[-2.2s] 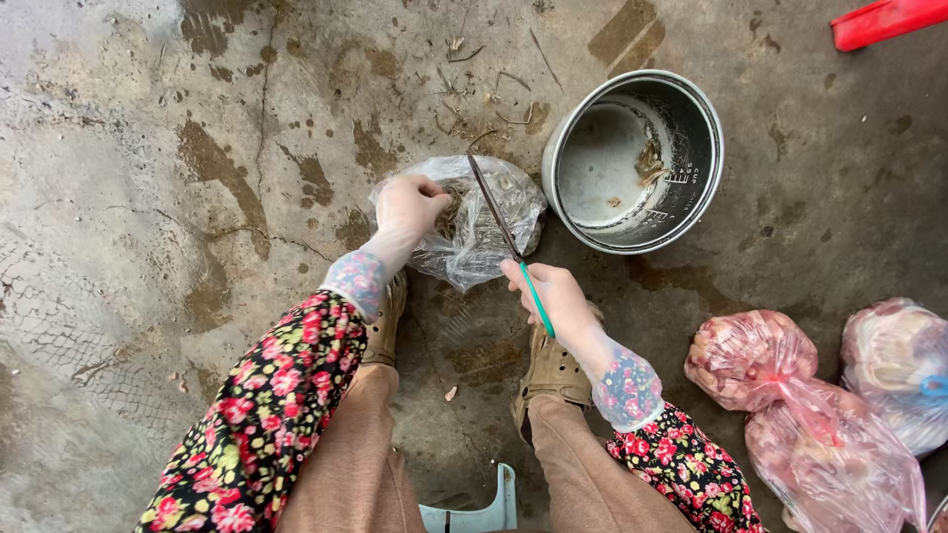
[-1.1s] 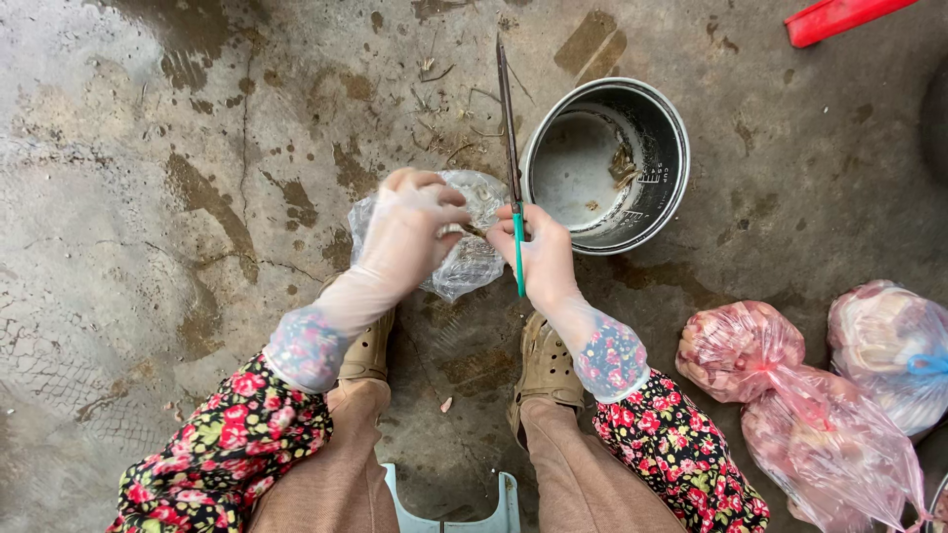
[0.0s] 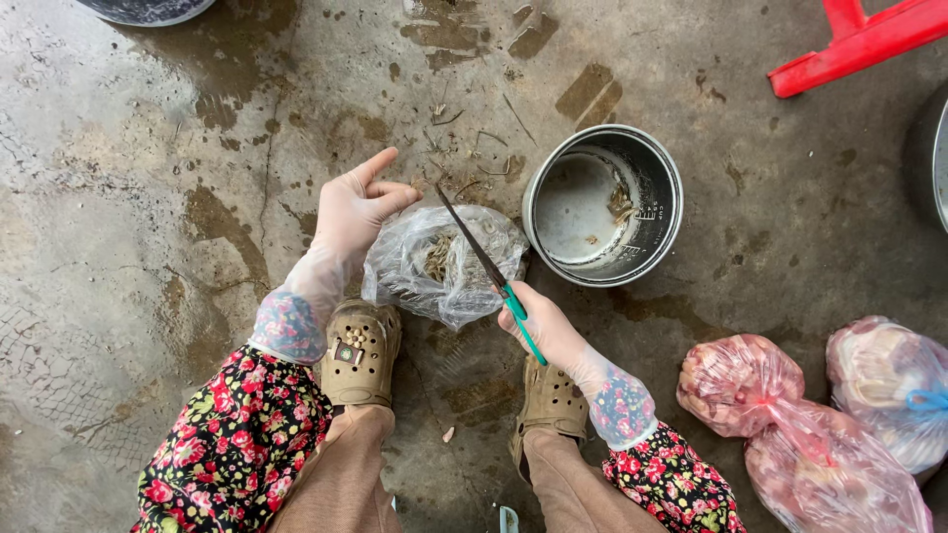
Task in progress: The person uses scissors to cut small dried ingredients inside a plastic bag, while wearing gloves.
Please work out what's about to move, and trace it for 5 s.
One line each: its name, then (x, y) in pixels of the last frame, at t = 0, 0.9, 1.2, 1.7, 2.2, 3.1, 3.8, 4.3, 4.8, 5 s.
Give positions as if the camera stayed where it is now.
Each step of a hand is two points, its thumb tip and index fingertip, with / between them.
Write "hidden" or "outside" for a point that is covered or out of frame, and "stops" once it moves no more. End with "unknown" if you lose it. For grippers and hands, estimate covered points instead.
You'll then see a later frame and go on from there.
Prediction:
green-handled scissors: (496, 280) (487, 277) (487, 277) (500, 273) (487, 272) (489, 273) (494, 265) (502, 284) (515, 293) (512, 293)
left hand: (411, 196)/(392, 151) (417, 217)/(403, 153) (417, 213)/(402, 149) (413, 207)/(392, 152) (413, 202)/(400, 161) (404, 190)/(407, 187) (418, 194)/(426, 192) (510, 237)/(513, 206) (419, 252)/(423, 248) (432, 251)/(451, 249)
right hand: (495, 309)/(494, 294) (481, 322)/(503, 292) (486, 318)/(497, 298) (496, 309)/(509, 302) (485, 313)/(501, 286) (478, 328)/(511, 287) (491, 310)/(517, 288) (496, 305)/(508, 305) (501, 313)/(515, 314) (499, 314)/(515, 322)

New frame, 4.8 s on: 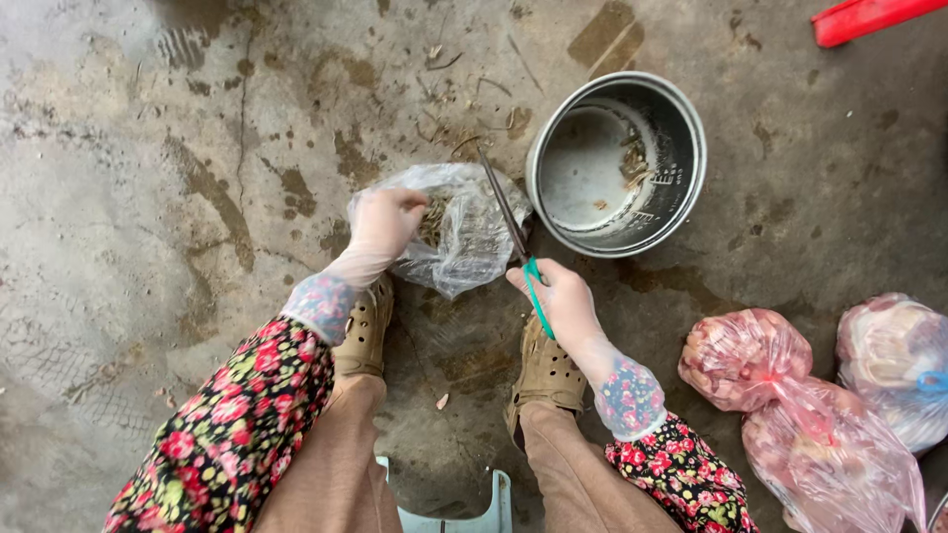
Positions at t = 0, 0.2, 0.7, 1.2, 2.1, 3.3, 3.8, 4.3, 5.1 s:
green-handled scissors: (523, 253) (520, 252) (518, 257) (499, 272) (494, 254) (501, 248) (505, 243) (500, 242) (511, 233)
small dried anchovy: hidden hidden hidden (430, 200) (429, 174) (434, 162) stops
left hand: (420, 206)/(424, 201) (434, 205)/(455, 203) (419, 211)/(422, 205) (416, 204)/(421, 198) (423, 181)/(415, 153) (428, 170)/(421, 137) (425, 169)/(415, 126) (420, 172)/(411, 122) (419, 171)/(409, 116)
right hand: (508, 274)/(522, 275) (506, 274)/(522, 283) (508, 279)/(520, 284) (492, 296)/(513, 313) (489, 292)/(504, 277) (499, 284)/(508, 270) (497, 285)/(517, 270) (493, 290)/(524, 264) (503, 280)/(534, 266)

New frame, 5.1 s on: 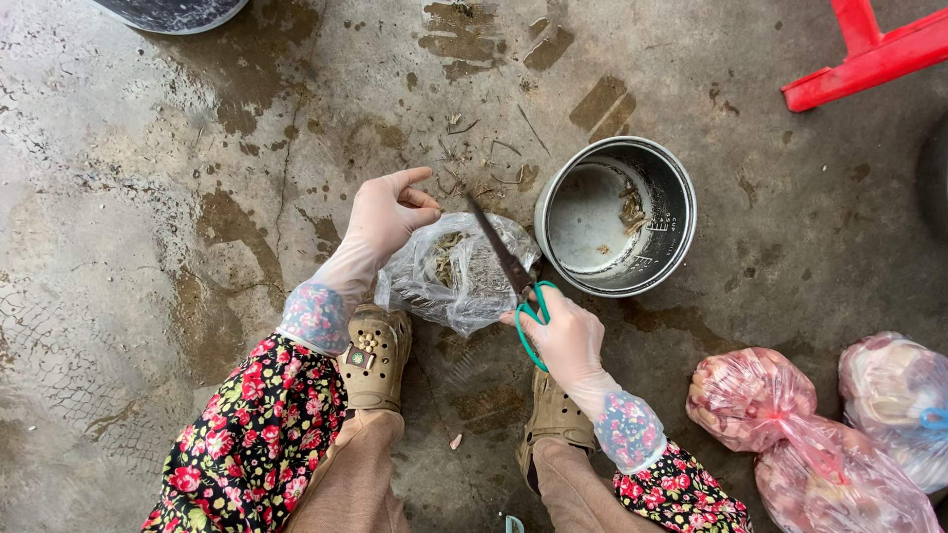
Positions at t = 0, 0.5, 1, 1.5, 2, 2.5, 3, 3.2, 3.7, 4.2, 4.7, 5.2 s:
green-handled scissors: (515, 274) (506, 299) (525, 308) (523, 319) (518, 324) (526, 324) (524, 317) (525, 313) (509, 223) (511, 212) (525, 214) (505, 287)
small dried anchovy: hidden hidden hidden hidden hidden hidden (453, 277) (455, 263) (481, 277) (483, 275) (490, 257) (439, 201)
left hand: (432, 218)/(425, 170) (520, 240)/(509, 182) (469, 329)/(484, 301) (442, 281)/(445, 282) (443, 287)/(442, 285) (450, 279)/(445, 279) (448, 282)/(443, 269) (452, 266)/(449, 260) (475, 285)/(470, 276) (472, 281)/(473, 271) (480, 264)/(479, 259) (429, 195)/(431, 196)
right hand: (509, 317)/(537, 304) (499, 317)/(513, 325) (521, 325)/(520, 356) (522, 334)/(524, 361) (515, 339)/(520, 371) (523, 339)/(539, 371) (518, 336)/(543, 361) (520, 341)/(532, 347) (487, 267)/(497, 250) (491, 257)/(502, 242) (503, 257)/(512, 242) (501, 328)/(510, 302)

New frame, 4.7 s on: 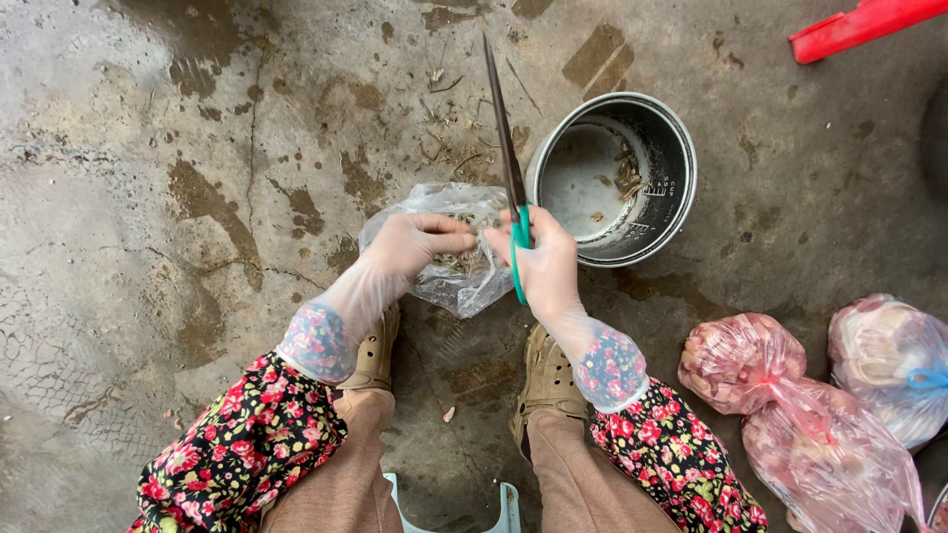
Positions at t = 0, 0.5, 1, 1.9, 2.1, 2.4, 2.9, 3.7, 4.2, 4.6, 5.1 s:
green-handled scissors: (515, 187) (495, 265) (486, 267) (503, 262) (498, 265) (494, 281) (501, 275) (502, 275) (501, 274) stops
small dried anchovy: (478, 234) (421, 174) (421, 199) (424, 200) (423, 180) hidden hidden hidden hidden hidden hidden
small dried anchovy: hidden hidden hidden hidden hidden hidden hidden (431, 245) (423, 202) (432, 185) (433, 201)
left hand: (469, 242)/(467, 236) (409, 169)/(412, 169) (417, 198)/(416, 197) (421, 199)/(419, 198) (417, 185)/(418, 183) (518, 196)/(503, 167) (418, 240)/(419, 240) (429, 242)/(426, 244) (417, 204)/(420, 200) (416, 182)/(419, 174) (426, 204)/(419, 168)
right hand: (492, 235)/(502, 218) (491, 311)/(502, 280) (476, 315)/(498, 283) (494, 294)/(503, 283) (488, 307)/(508, 286) (479, 303)/(492, 300) (495, 299)/(500, 309) (498, 299)/(499, 307) (498, 304)/(498, 300) (493, 312)/(503, 292) (487, 320)/(510, 283)

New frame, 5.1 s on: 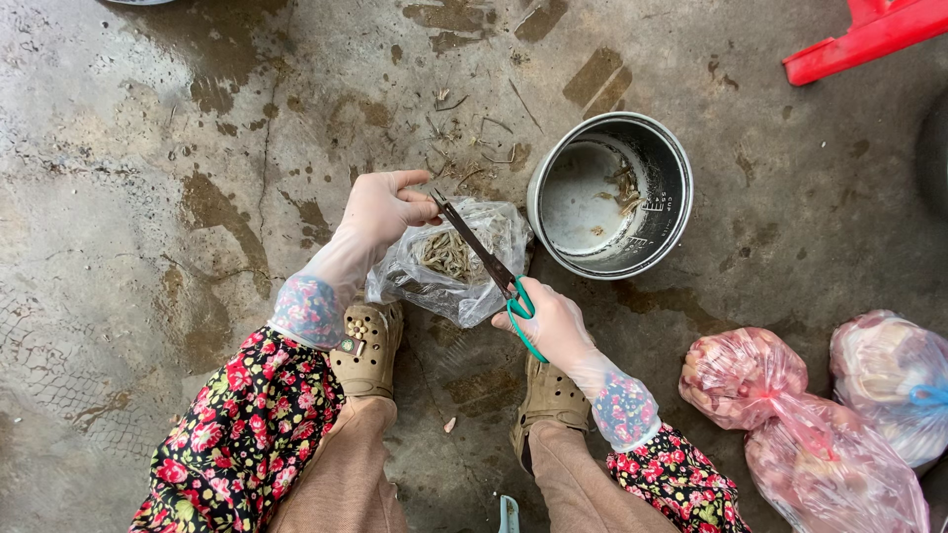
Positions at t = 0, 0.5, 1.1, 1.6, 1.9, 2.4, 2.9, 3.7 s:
green-handled scissors: (499, 274) (505, 271) (516, 267) (522, 274) (516, 276) (509, 286) (504, 286) (517, 288)
small dried anchovy: hidden hidden hidden hidden hidden (444, 237) (436, 211) hidden
left hand: (432, 209)/(425, 174) (432, 210)/(422, 166) (437, 215)/(426, 164) (431, 239)/(432, 236) (417, 256)/(418, 253) (433, 233)/(442, 235) (430, 213)/(421, 175) (505, 229)/(502, 202)
right hand: (490, 322)/(513, 287) (498, 318)/(522, 285) (511, 304)/(531, 288) (510, 300)/(522, 300) (507, 302)/(520, 303) (503, 311)/(513, 306) (499, 320)/(507, 300) (509, 302)/(512, 313)

